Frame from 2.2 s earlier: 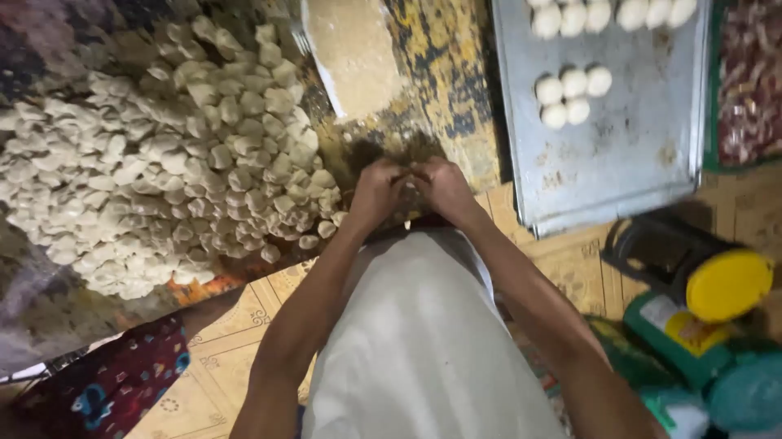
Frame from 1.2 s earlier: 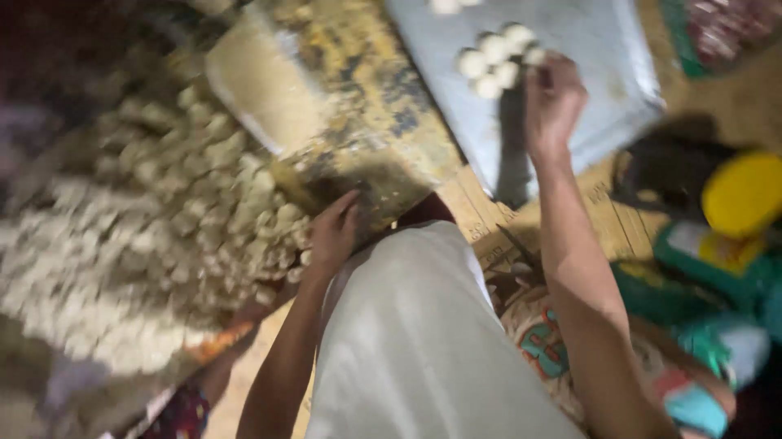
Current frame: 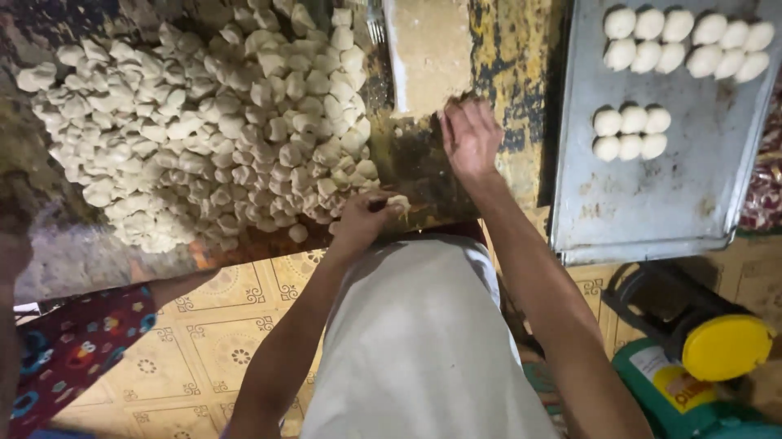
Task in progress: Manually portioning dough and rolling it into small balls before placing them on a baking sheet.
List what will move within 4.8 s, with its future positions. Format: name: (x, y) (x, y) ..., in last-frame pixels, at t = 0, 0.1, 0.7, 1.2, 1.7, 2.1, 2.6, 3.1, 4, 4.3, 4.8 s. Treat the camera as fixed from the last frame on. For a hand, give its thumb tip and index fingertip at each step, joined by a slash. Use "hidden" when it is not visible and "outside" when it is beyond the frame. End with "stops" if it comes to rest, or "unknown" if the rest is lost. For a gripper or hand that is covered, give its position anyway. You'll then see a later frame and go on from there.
small white dough ball: (397, 204) (404, 198) (436, 149) (433, 162) (461, 163) (452, 183) (453, 183) (509, 177) (686, 124) stops
small white dough ball: hidden hidden hidden hidden hidden hidden hidden hidden (328, 162) (386, 195) (445, 146)
left hand: (404, 209)/(398, 195) (408, 202)/(403, 193) (434, 163)/(436, 145) (434, 172)/(435, 157) (462, 174)/(466, 155) (459, 183)/(463, 179) (456, 226)/(461, 186) (466, 174)/(473, 160) (343, 160)/(338, 156) (395, 206)/(390, 175) (440, 156)/(435, 144)
right hand: (441, 113)/(445, 112) (444, 126)/(450, 125) (431, 147)/(435, 146) (439, 168)/(435, 156) (469, 176)/(476, 142) (460, 188)/(458, 182) (454, 194)/(455, 185) (524, 186)/(537, 173) (468, 161)/(469, 158) (427, 121)/(436, 124) (455, 142)/(456, 139)

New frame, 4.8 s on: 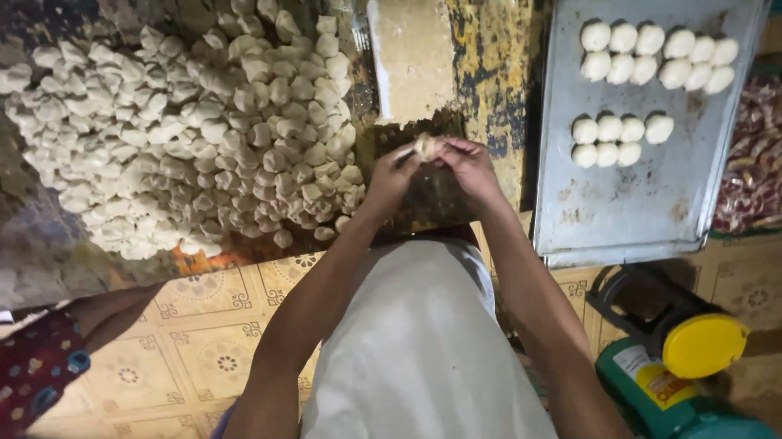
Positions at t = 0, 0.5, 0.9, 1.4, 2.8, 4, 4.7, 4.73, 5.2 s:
small white dough ball: (425, 148) (421, 166) (434, 170) hidden (654, 154) stops
small white dough ball: hidden hidden hidden hidden hidden (405, 189) (402, 157) (406, 161) (442, 164)
left hand: (420, 157)/(416, 145) (421, 178)/(420, 160) (433, 178)/(433, 162) (450, 185)/(459, 177) (386, 196)/(398, 184) (406, 197)/(405, 176) (405, 162)/(400, 150) (409, 167)/(404, 152) (446, 175)/(444, 158)
right hand: (435, 143)/(436, 140) (424, 175)/(427, 164) (442, 177)/(443, 172) (452, 188)/(452, 182) (617, 178)/(613, 170) (441, 130)/(446, 133) (423, 174)/(416, 157) (424, 171)/(423, 150) (447, 178)/(442, 172)

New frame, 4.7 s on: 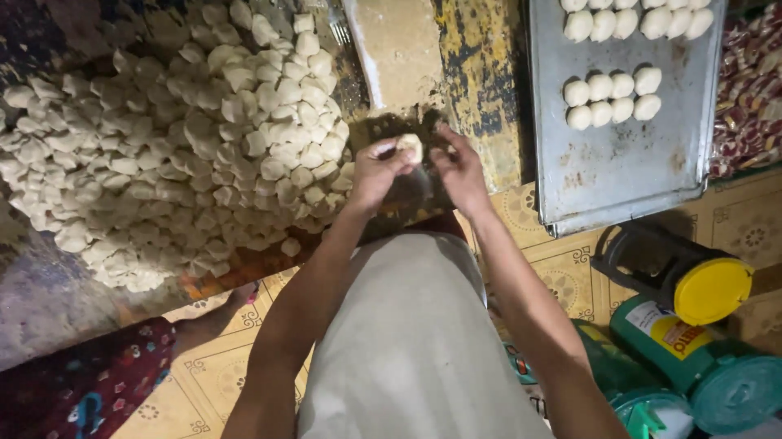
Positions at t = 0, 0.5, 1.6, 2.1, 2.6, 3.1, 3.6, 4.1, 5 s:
small white dough ball: (409, 149) (438, 150) (441, 173) (672, 68) (667, 78) stops
small white dough ball: hidden hidden hidden hidden (336, 162) (396, 174) (435, 135) (427, 157) (456, 164)
left hand: (414, 154)/(405, 140) (451, 157)/(446, 141) (436, 160)/(441, 142) (437, 180)/(438, 169) (343, 169)/(340, 166) (406, 181)/(399, 161) (444, 147)/(438, 127) (428, 168)/(424, 148) (462, 200)/(479, 160)
right hand: (431, 155)/(427, 135) (453, 160)/(447, 155) (453, 171)/(458, 161) (661, 90)/(680, 73) (463, 141)/(466, 138) (426, 117)/(431, 118) (444, 133)/(451, 115) (430, 165)/(429, 143) (462, 169)/(460, 162)

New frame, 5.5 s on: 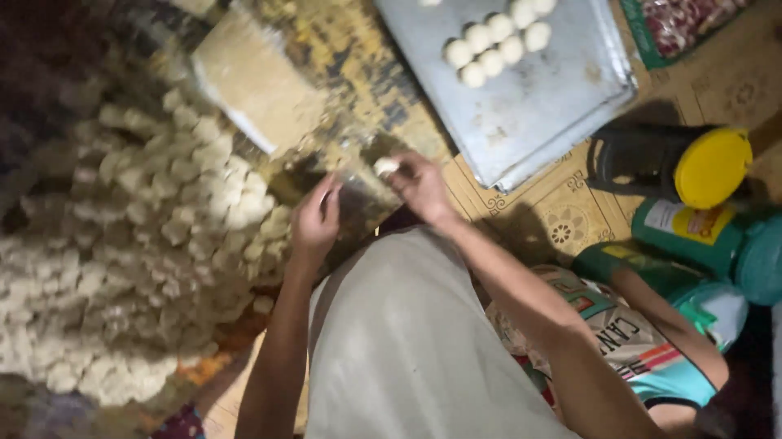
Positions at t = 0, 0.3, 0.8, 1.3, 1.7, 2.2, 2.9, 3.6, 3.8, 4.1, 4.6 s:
small white dough ball: (386, 167) (558, 19) (550, 22) stops
small white dough ball: hidden hidden hidden (314, 231) (320, 198) (313, 176) (341, 176) (350, 188) (346, 193) (492, 63) outside
left hand: (334, 192)/(334, 177) (353, 199)/(354, 183) (254, 202)/(243, 188) (308, 247)/(286, 216) (313, 206)/(304, 194) (307, 182)/(304, 175) (340, 189)/(333, 170) (361, 234)/(338, 179) (316, 178)/(308, 158) (343, 190)/(343, 174) (262, 192)/(275, 191)
right hand: (387, 173)/(392, 161) (558, 27)/(561, 9) (487, 85)/(478, 72) (294, 131)/(300, 128) (309, 134)/(314, 132) (322, 192)/(305, 180) (344, 181)/(334, 174) (345, 193)/(341, 184) (346, 198)/(342, 184) (496, 80)/(481, 77) outside/(538, 2)

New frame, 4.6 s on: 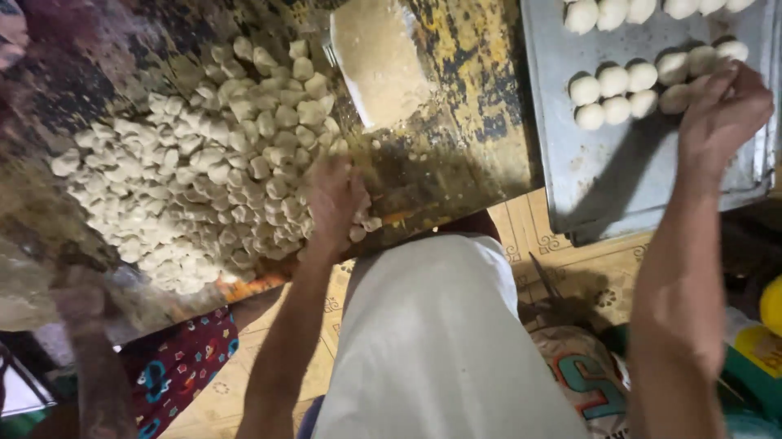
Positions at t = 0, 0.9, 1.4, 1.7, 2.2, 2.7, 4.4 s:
small white dough ball: hidden (385, 206) (398, 155) (395, 177) (409, 175) (437, 184) (720, 88)
left hand: (348, 166)/(359, 169) (388, 213)/(387, 204) (393, 168)/(391, 159) (392, 182)/(391, 167) (408, 177)/(405, 163) (432, 188)/(438, 180) (301, 222)/(302, 217)
right hand: (723, 64)/(703, 70) (405, 102)/(414, 109) (403, 170)/(396, 158) (398, 182)/(401, 159) (411, 190)/(407, 174) (441, 186)/(442, 181) (454, 179)/(445, 171)

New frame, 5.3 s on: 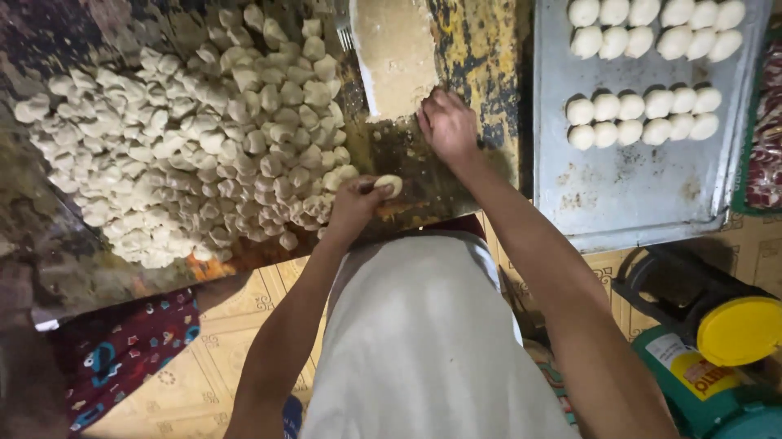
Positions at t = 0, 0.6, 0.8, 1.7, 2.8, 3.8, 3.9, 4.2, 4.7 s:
small white dough ball: (389, 185) (396, 172) (396, 173) hidden (587, 181) (571, 189) stops
small white dough ball: hidden hidden hidden hidden (382, 167) (399, 159) (405, 144) (406, 152) (411, 161)
pinch of tan filling: hidden hidden hidden hidden hidden (429, 119) (430, 125) (403, 146) hidden
left hand: (393, 188)/(387, 179) (398, 178)/(399, 162) (396, 182)/(399, 163) (441, 214)/(449, 176) (375, 166)/(376, 152) (401, 168)/(399, 159) (409, 154)/(408, 147) (404, 155)/(400, 149) (417, 169)/(413, 158)
right hand: (419, 110)/(432, 117) (405, 178)/(399, 166) (402, 179)/(401, 166) (443, 185)/(442, 177) (573, 197)/(581, 189) (430, 122)/(430, 115) (430, 135)/(427, 124) (426, 166)/(417, 153) (415, 175)/(413, 158)

